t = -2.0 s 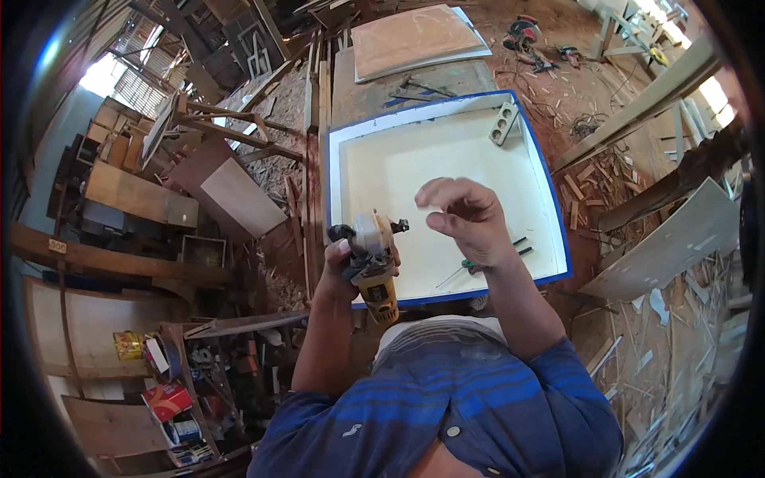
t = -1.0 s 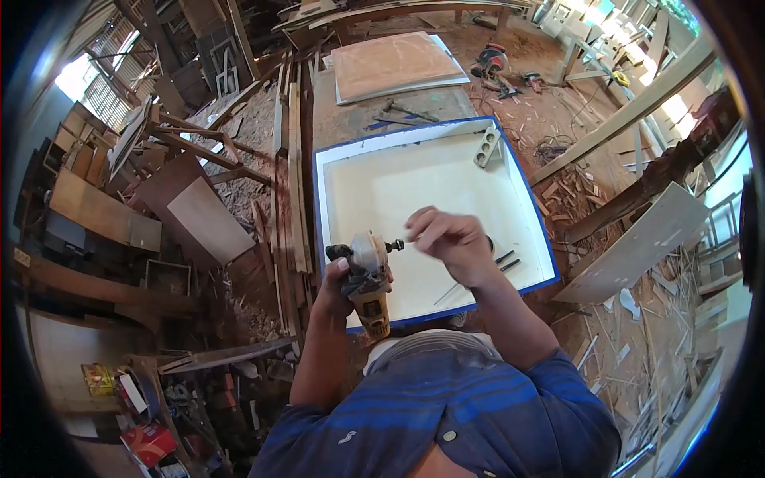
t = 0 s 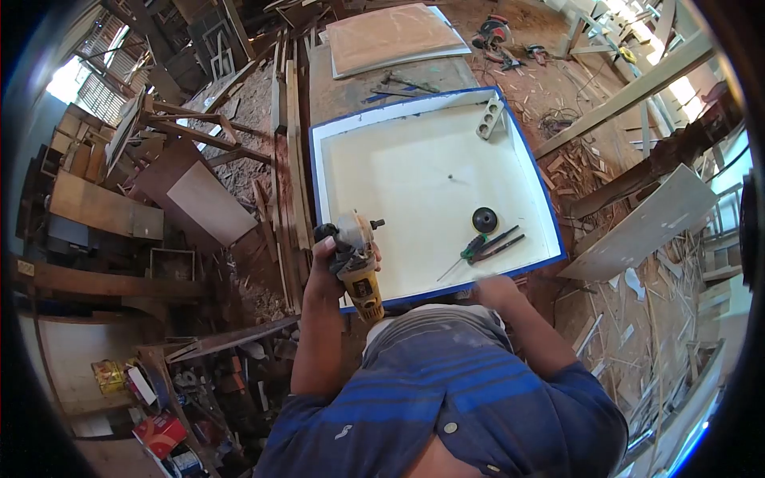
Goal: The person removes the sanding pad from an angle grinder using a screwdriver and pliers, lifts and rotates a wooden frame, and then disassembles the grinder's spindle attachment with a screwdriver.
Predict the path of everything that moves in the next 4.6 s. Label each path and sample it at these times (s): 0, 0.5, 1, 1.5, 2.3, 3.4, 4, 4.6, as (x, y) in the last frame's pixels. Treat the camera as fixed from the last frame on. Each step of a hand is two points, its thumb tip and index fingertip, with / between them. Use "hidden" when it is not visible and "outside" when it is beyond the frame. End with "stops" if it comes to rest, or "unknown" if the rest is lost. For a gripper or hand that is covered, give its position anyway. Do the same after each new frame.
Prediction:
yellow angle grinder: (359, 272) (383, 269) (368, 271) (373, 270) (359, 266) (344, 265) stops
green-handled screwdriver: (465, 255) (465, 255) (465, 255) (464, 256) (426, 210) (392, 251) (428, 217) (406, 246)
left hand: (325, 240)/(368, 225) (341, 242)/(399, 219) (308, 255)/(378, 220) (304, 276)/(375, 222) (306, 265)/(344, 218) (289, 277)/(329, 219) (304, 281)/(339, 218) (287, 283)/(340, 218)
right hand: (478, 295)/(479, 288) (433, 235)/(429, 216) (481, 205)/(484, 203) (478, 246)/(484, 242) (432, 225)/(426, 218) (407, 261)/(396, 250) (438, 232)/(424, 225) (416, 253)/(407, 247)

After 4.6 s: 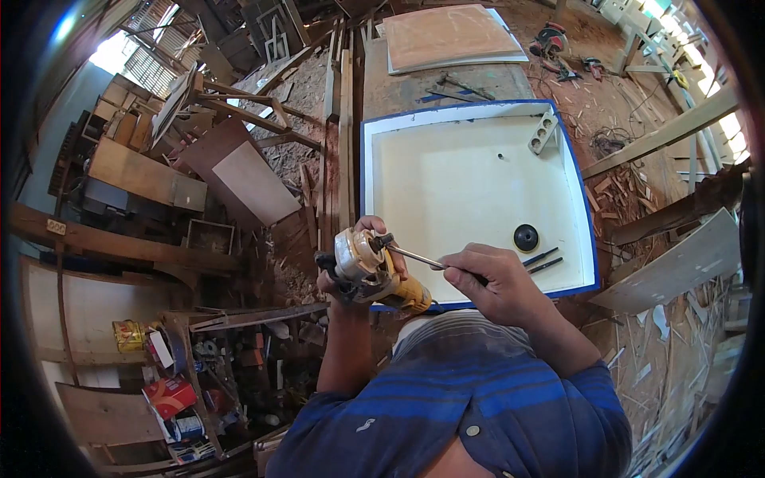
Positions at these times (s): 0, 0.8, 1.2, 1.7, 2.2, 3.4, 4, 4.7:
yellow angle grinder: (382, 276) (392, 283) (385, 297) (392, 306) (376, 313) (395, 301) (380, 293) (366, 289)
green-handled screwdriver: (442, 266) (446, 245) (477, 276) (479, 287) (499, 254) (480, 236) (554, 230) (479, 234)
left hand: (321, 286)/(382, 229) (344, 297)/(400, 235) (360, 332)/(382, 240) (361, 346)/(388, 250) (347, 352)/(367, 257) (369, 325)/(391, 253) (367, 311)/(376, 256) (363, 281)/(368, 265)
right hand: (451, 276)/(443, 267) (456, 255)/(452, 247) (494, 282)/(487, 271) (500, 293)/(493, 284) (514, 266)/(513, 259) (465, 277)/(456, 272) (525, 239)/(536, 243) (479, 245)/(483, 237)

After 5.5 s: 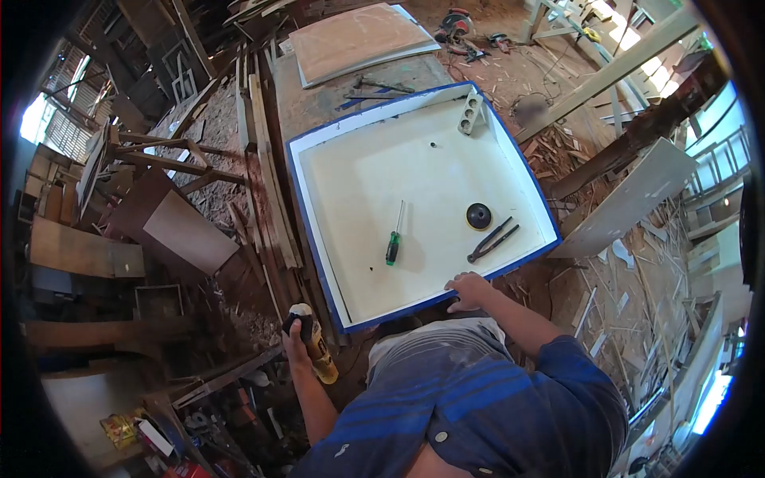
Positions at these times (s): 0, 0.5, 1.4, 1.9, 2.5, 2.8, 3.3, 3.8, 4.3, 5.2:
yellow angle grinder: (314, 345) (342, 363) (385, 354) (381, 352) (332, 338) (293, 352) (350, 324) (378, 274) (381, 271) (387, 267)
white wooden frame with blue edges: (416, 206) (416, 206) (416, 206) (416, 206) (418, 202) (428, 209) (422, 196) (409, 164) (410, 148) (410, 145)
small dark metal nut: (433, 145) (433, 145) (402, 96) hidden hidden hidden hidden hidden hidden hidden
left hand: (297, 322)/(299, 314) (337, 335)/(333, 331) (396, 300)/(383, 298) (389, 297)/(378, 298) (332, 311)/(331, 302) (257, 344)/(274, 326) (306, 270)/(322, 269) (406, 214)/(385, 220) (428, 227)/(387, 216) (240, 267)/(227, 243)
right hand: (452, 304)/(451, 290) (439, 177)/(443, 176) (405, 94)/(402, 90) (440, 174)/(439, 174) (451, 300)/(450, 294) (468, 300)/(468, 289) (480, 238)/(486, 204) (427, 111)/(465, 99) (429, 105)/(462, 90) (419, 85)/(453, 82)

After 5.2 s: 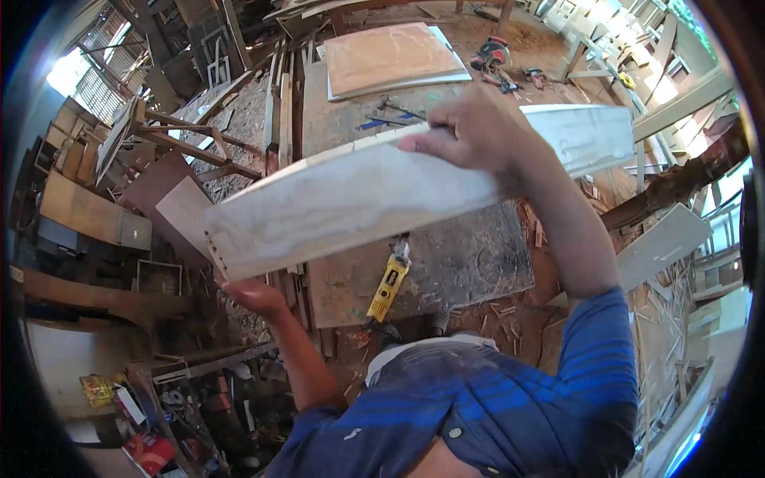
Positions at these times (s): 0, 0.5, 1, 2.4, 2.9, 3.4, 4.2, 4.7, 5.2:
white wooden frame with blue edges: (412, 185) (431, 119) (428, 100) (467, 109) (443, 195) (523, 335) (618, 434) (635, 420) (633, 405)
left hand: (229, 280)/(222, 254) (221, 209)/(217, 181) (206, 206)/(195, 181) (91, 139)/(119, 119) (95, 173)/(129, 146) (80, 230)/(102, 200) (609, 272)/(599, 212) (613, 323)/(613, 313) (573, 315)/(576, 313)
right hand: (407, 147)/(451, 140) (460, 52)/(467, 32) (559, 111)/(566, 97) (662, 95)/(636, 77) (680, 142)/(650, 126) (710, 301)/(703, 268) unknown

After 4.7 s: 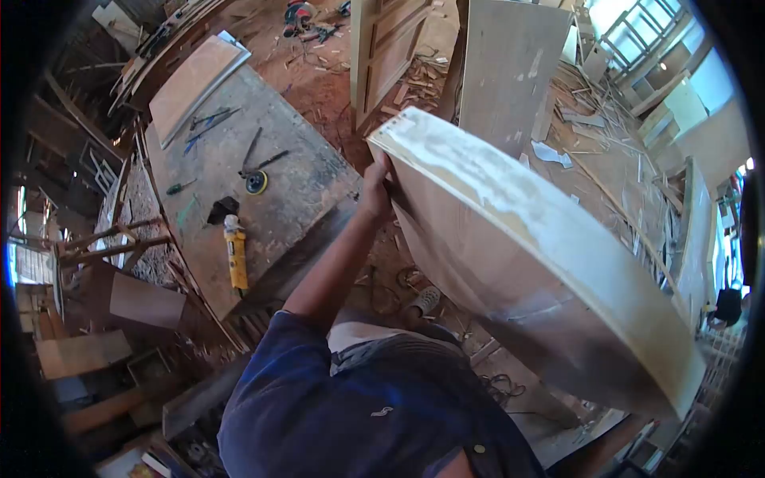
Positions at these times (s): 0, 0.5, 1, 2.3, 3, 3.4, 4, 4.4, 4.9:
white wooden frame with blue edges: (532, 263) (549, 263) (553, 220) (565, 169) (559, 186) (584, 203) (604, 215) (594, 180) (550, 157)
left hand: (378, 155)/(398, 147) (394, 181)/(415, 178) (533, 193)/(495, 172) (552, 164)/(539, 179) (536, 201)/(535, 207) (546, 132)/(546, 140) (598, 231)/(583, 232) (562, 177)/(555, 185) (523, 147)/(503, 141)
right hand: (682, 359)/(668, 353) (687, 301)/(670, 316) (648, 191)/(651, 224) (577, 164)/(584, 162) (591, 181)/(598, 179) (607, 178)/(614, 195) (636, 178)/(631, 198) (627, 155)/(618, 165) (583, 131)/(578, 143)

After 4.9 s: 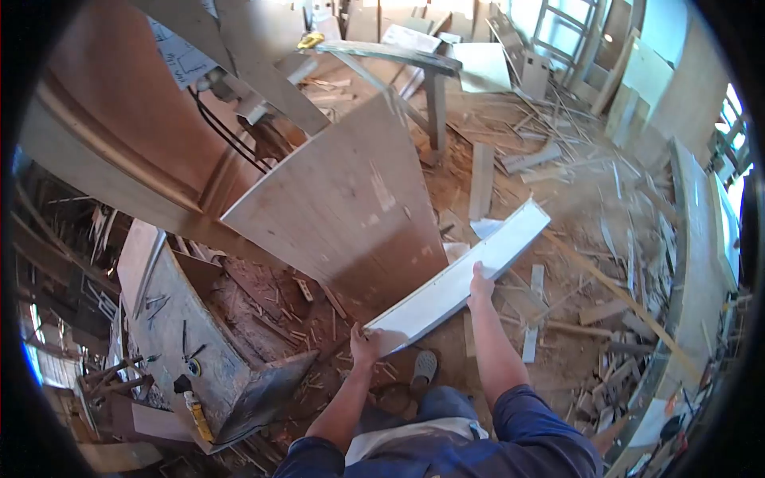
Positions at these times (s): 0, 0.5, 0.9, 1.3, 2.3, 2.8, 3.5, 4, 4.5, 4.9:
yellow angle grinder: (197, 416) (197, 416) (197, 416) (197, 416) (197, 416) (197, 414) (206, 408) (210, 411) (203, 401) (201, 401)
white wooden frame with blue edges: (458, 283) (424, 261) (423, 261) (421, 265) (421, 265) (421, 265) (421, 265) (421, 265) hidden hidden
left hand: (378, 329)/(359, 322) (351, 299)/(343, 293) (352, 344)/(347, 336) (308, 402)/(305, 396) (200, 438)/(200, 435) (190, 428)/(189, 426) (194, 410)/(188, 410) (198, 411)/(189, 407) (190, 398)/(185, 402) (187, 398)/(183, 402)
right hand: (478, 260)/(481, 269) (425, 220)/(426, 229) (422, 221)/(423, 228) (397, 337)/(398, 346) (198, 387)/(200, 381) (188, 374)/(184, 366) (179, 389)/(180, 383) (182, 362)/(182, 357) (158, 361)/(157, 355) (152, 357)/(153, 352)

